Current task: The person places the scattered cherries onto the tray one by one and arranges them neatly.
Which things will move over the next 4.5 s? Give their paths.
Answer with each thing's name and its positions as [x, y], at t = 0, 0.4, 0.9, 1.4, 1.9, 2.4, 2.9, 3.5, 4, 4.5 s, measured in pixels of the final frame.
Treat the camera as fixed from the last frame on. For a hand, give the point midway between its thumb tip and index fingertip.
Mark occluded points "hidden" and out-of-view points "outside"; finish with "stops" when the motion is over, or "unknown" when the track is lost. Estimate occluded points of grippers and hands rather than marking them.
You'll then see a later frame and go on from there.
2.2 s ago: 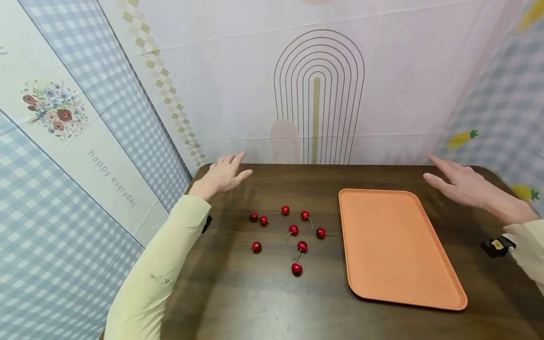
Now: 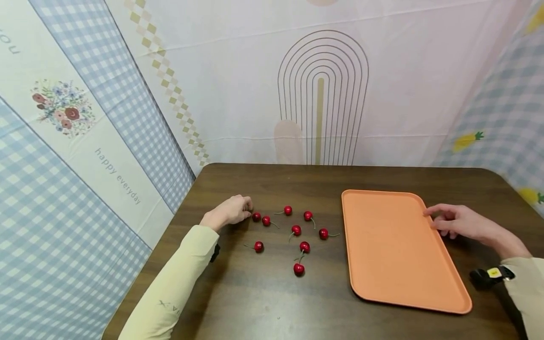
red cherry with stem: [257, 216] [257, 217] [256, 210] [274, 199] [313, 193] [351, 198] [377, 205] [405, 211] [407, 217] [408, 220]
left hand: [252, 212] [250, 214] [247, 219] [267, 206] [305, 200] [339, 200] [364, 203] [393, 214] stops

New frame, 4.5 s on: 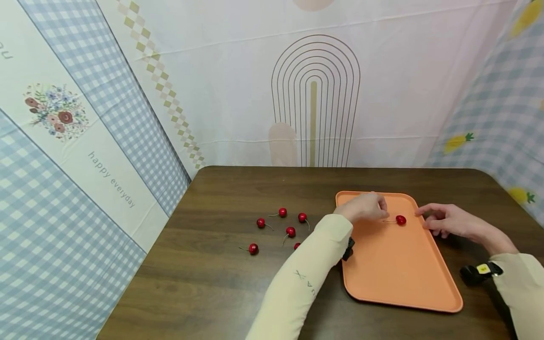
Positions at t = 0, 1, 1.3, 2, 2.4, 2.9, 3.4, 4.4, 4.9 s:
red cherry with stem: [253, 248] [253, 248] [253, 248] [253, 248] [253, 248] [253, 248] [253, 249] [281, 224] [314, 204]
left hand: [387, 214] [347, 200] [326, 209] [281, 220] [257, 230] [245, 246] [239, 249] [264, 226] [297, 210]

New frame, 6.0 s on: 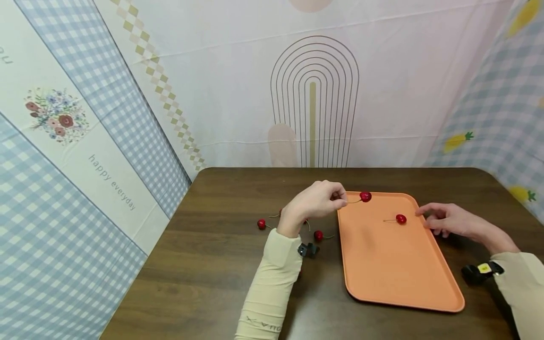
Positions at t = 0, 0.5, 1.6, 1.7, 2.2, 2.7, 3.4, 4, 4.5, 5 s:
red cherry with stem: [366, 196] [380, 191] [384, 213] [382, 214] [377, 219] stops
left hand: [347, 203] [362, 198] [366, 213] [365, 215] [362, 216] [364, 211] [338, 197] [316, 229] [299, 244] [297, 258]

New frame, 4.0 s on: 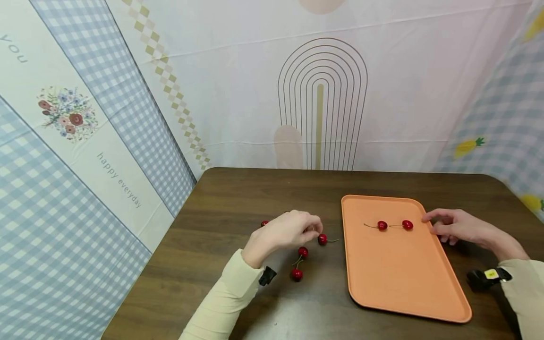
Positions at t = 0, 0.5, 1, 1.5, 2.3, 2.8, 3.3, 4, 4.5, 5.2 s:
red cherry with stem: [297, 275] [297, 275] [297, 275] [304, 272] [339, 232] [359, 212] [363, 216] [359, 224] stops
left hand: [319, 233] [302, 248] [300, 262] [295, 268] [332, 238] [351, 219] [355, 223] [352, 227] [357, 227] [345, 225]

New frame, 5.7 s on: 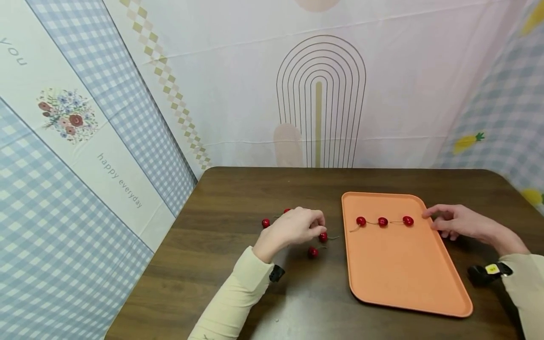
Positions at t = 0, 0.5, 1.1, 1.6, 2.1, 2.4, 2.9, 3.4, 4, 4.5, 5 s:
red cherry with stem: [313, 252] [313, 252] [316, 250] [343, 238] [358, 240] [360, 242] stops
left hand: [325, 230] [322, 247] [325, 243] [352, 233] [372, 236] [378, 236] [378, 235] [361, 223] [317, 228] [295, 241] [292, 239]

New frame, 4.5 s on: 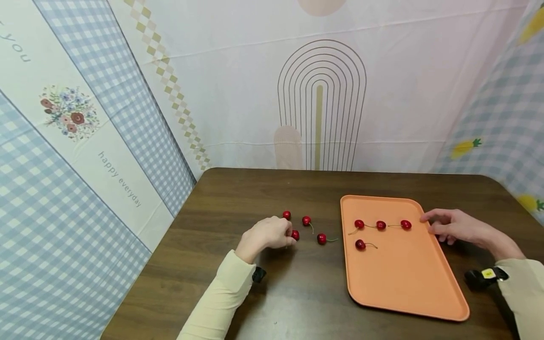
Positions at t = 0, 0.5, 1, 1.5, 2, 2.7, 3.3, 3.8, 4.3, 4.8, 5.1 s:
red cherry with stem: [295, 235] [295, 235] [300, 235] [329, 226] [356, 222] [385, 238] [388, 244] stops
left hand: [294, 243] [290, 240] [292, 235] [320, 227] [346, 221] [375, 233] [379, 238] [376, 233] [357, 222] [306, 213] [290, 215]

